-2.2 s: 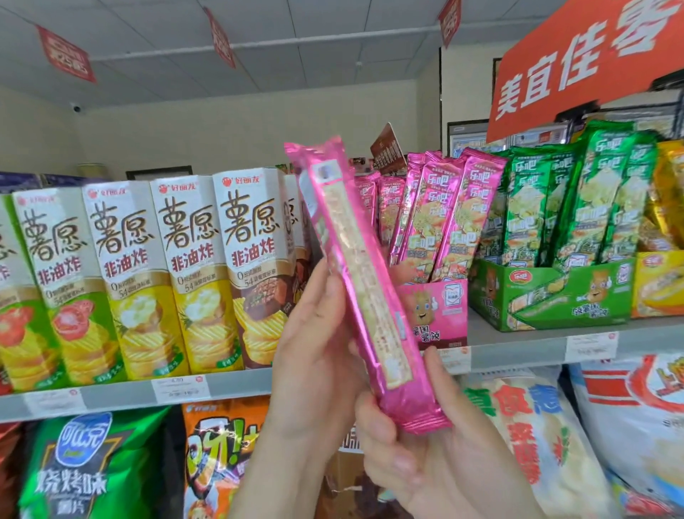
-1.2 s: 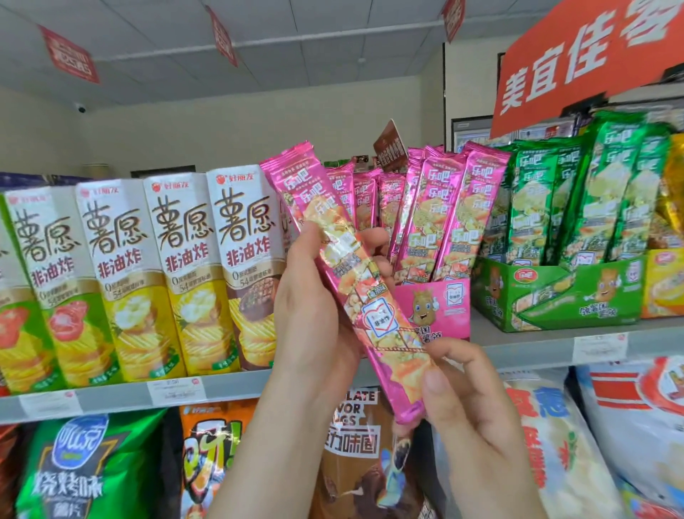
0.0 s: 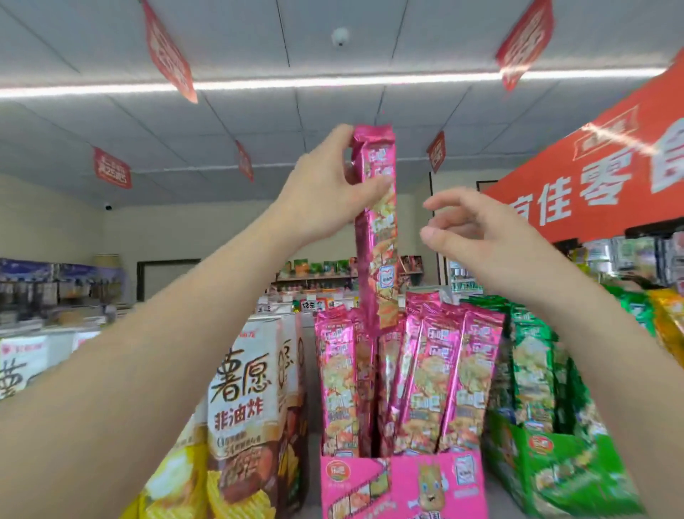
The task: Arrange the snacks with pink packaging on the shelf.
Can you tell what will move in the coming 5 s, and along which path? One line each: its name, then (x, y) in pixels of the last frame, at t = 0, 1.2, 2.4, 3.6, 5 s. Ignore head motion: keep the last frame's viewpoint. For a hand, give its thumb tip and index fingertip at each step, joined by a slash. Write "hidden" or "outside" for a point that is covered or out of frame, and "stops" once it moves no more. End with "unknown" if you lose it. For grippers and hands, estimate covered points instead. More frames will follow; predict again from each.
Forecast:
pink snack packet: (377, 228) (395, 330) hidden hidden hidden
pink snack packet: hidden hidden (377, 223) (525, 340) (404, 439)
left hand: (390, 181)/(375, 152) (384, 330)/(391, 319) (299, 230)/(277, 225) (525, 472)/(499, 345) (321, 286)/(340, 292)
right hand: (417, 234)/(417, 216) (382, 330)/(380, 308) (509, 211)/(485, 225) (529, 268)/(559, 251) outside/(453, 477)

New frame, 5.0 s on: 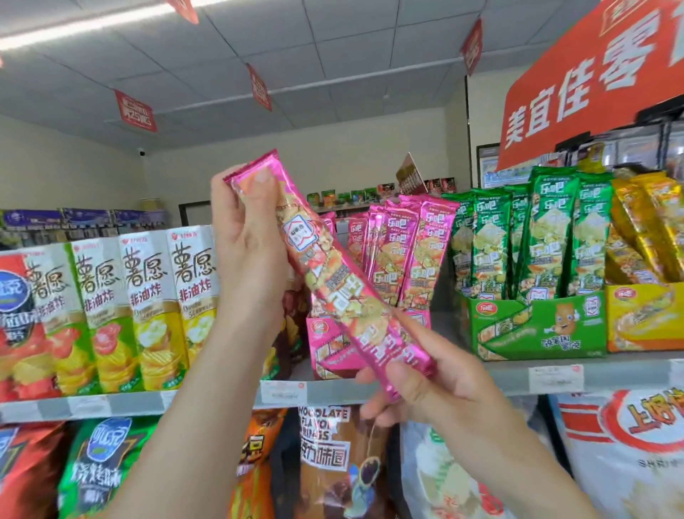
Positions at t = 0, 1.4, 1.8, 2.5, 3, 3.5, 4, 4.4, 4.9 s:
pink snack packet: (329, 276) (382, 308) (376, 335) (388, 326) (434, 108) (410, 94) (368, 157) (361, 228) (361, 255)
left hand: (265, 172)/(275, 173) (392, 304)/(398, 323) (381, 271)/(409, 299) (386, 264)/(417, 265) (344, 173)/(360, 173) (369, 228)/(364, 218) (350, 228)/(333, 223) (343, 227)/(334, 219) (336, 217)/(332, 220)
right hand: (381, 371)/(374, 307) (408, 232)/(399, 202) (399, 227)/(390, 200) (386, 253)/(382, 205) (483, 16)/(499, 1) (447, 35)/(462, 19) (378, 106)/(376, 90) (354, 191)/(348, 185) (357, 226)/(350, 220)

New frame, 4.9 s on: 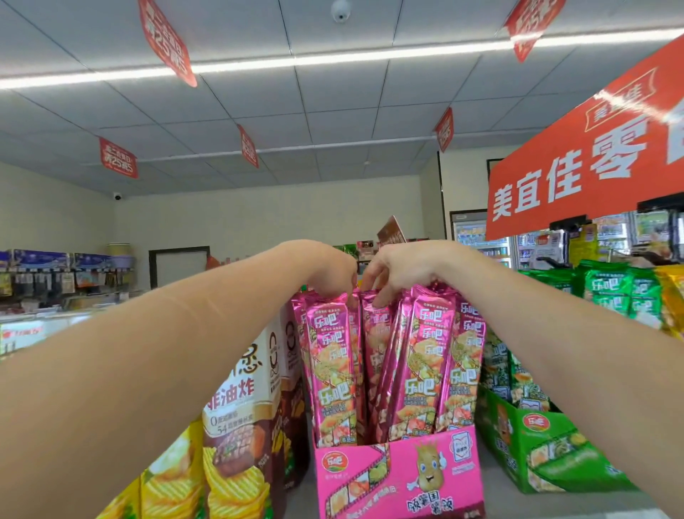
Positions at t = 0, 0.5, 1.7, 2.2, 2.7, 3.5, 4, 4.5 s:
pink snack packet: (332, 375) (332, 375) (453, 311) (468, 411) outside outside outside outside
pink cardboard snack display box: (399, 476) (359, 477) (407, 450) (433, 459) stops
left hand: (344, 293)/(337, 295) (367, 302)/(357, 298) (340, 319)/(364, 286) (420, 388)/(445, 388) outside outside unknown
right hand: (370, 306)/(360, 298) (284, 500)/(325, 419) (430, 326)/(439, 317) unknown

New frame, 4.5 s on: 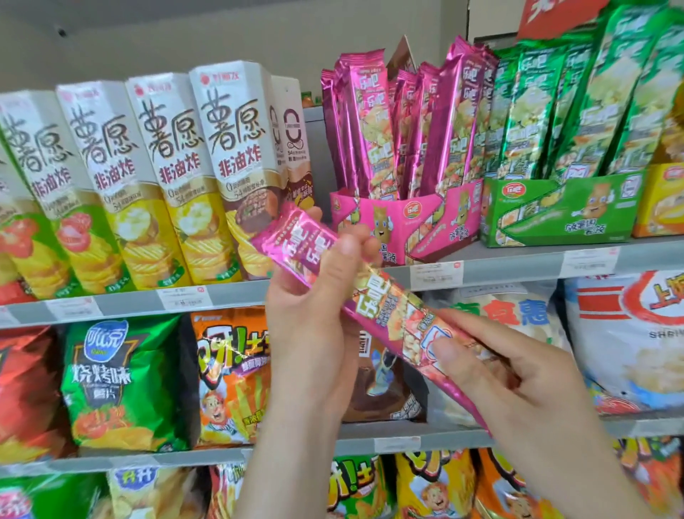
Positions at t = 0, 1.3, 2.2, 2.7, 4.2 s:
pink snack packet: (374, 305) (368, 234) (361, 229) (513, 100) (440, 144)
pink cardboard snack display box: (406, 223) (406, 223) (406, 223) (407, 228) (394, 241)
left hand: (354, 235)/(346, 221) (378, 246)/(386, 232) (366, 225)/(393, 209) (407, 190)/(414, 151) (403, 92)/(385, 22)
right hand: (449, 361)/(427, 323) (372, 342)/(421, 306) (359, 348)/(403, 288) (464, 160)/(500, 114) (449, 181)/(448, 202)

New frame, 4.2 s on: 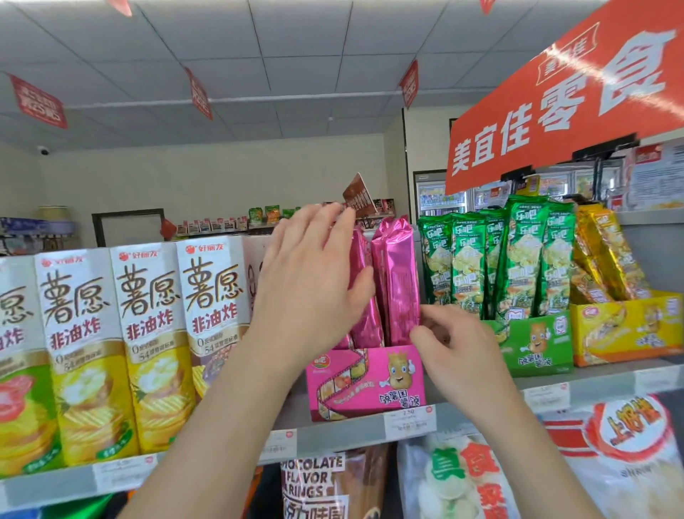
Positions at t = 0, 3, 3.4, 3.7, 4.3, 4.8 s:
pink snack packet: hidden (366, 455) (362, 426) (380, 398) (349, 411) (355, 411)
pink cardboard snack display box: (366, 381) (390, 382) stops
left hand: (366, 261)/(348, 209) (302, 326)/(320, 330) (380, 375)/(365, 344) (428, 437)/(415, 400) (327, 359)/(355, 350) (382, 398)/(380, 378)
right hand: (412, 327)/(413, 347) outside/(365, 474) unknown

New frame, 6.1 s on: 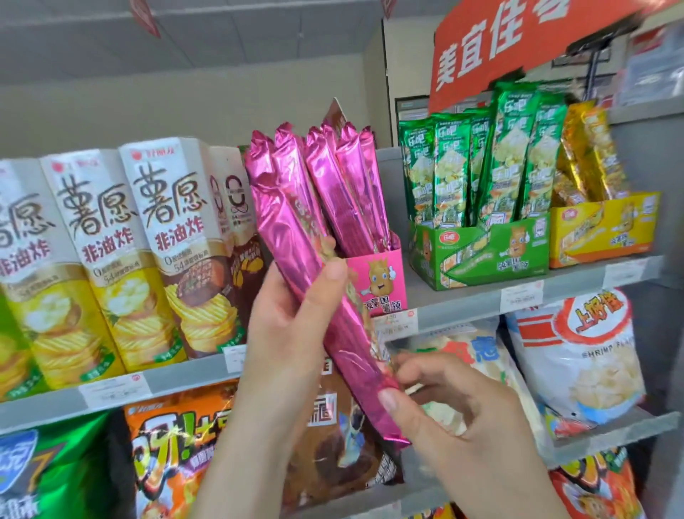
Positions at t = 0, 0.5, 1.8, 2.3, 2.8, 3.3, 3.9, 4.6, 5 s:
pink snack packet: (326, 305) (369, 178) (353, 196) (351, 197) (348, 193) (332, 190) (332, 190) (332, 190) hidden
pink snack packet: hidden hidden (310, 217) (310, 217) (310, 217) (302, 199) (245, 115) (269, 223) (316, 248)
left hand: (350, 270)/(345, 256) (404, 102)/(358, 58) (377, 160)/(366, 122) (324, 144)/(329, 116) (318, 191)/(327, 121) (312, 189)/(317, 117) (228, 52)/outside (375, 320)/(350, 273) (366, 349)/(353, 304)
right hand: (380, 402)/(393, 379) (356, 252)/(375, 214) (368, 177)/(409, 121) (328, 179)/(351, 107) (329, 180)/(352, 101) (350, 200)/(335, 168) (313, 262)/(331, 178) (334, 374)/(344, 300) (348, 412)/(353, 319)

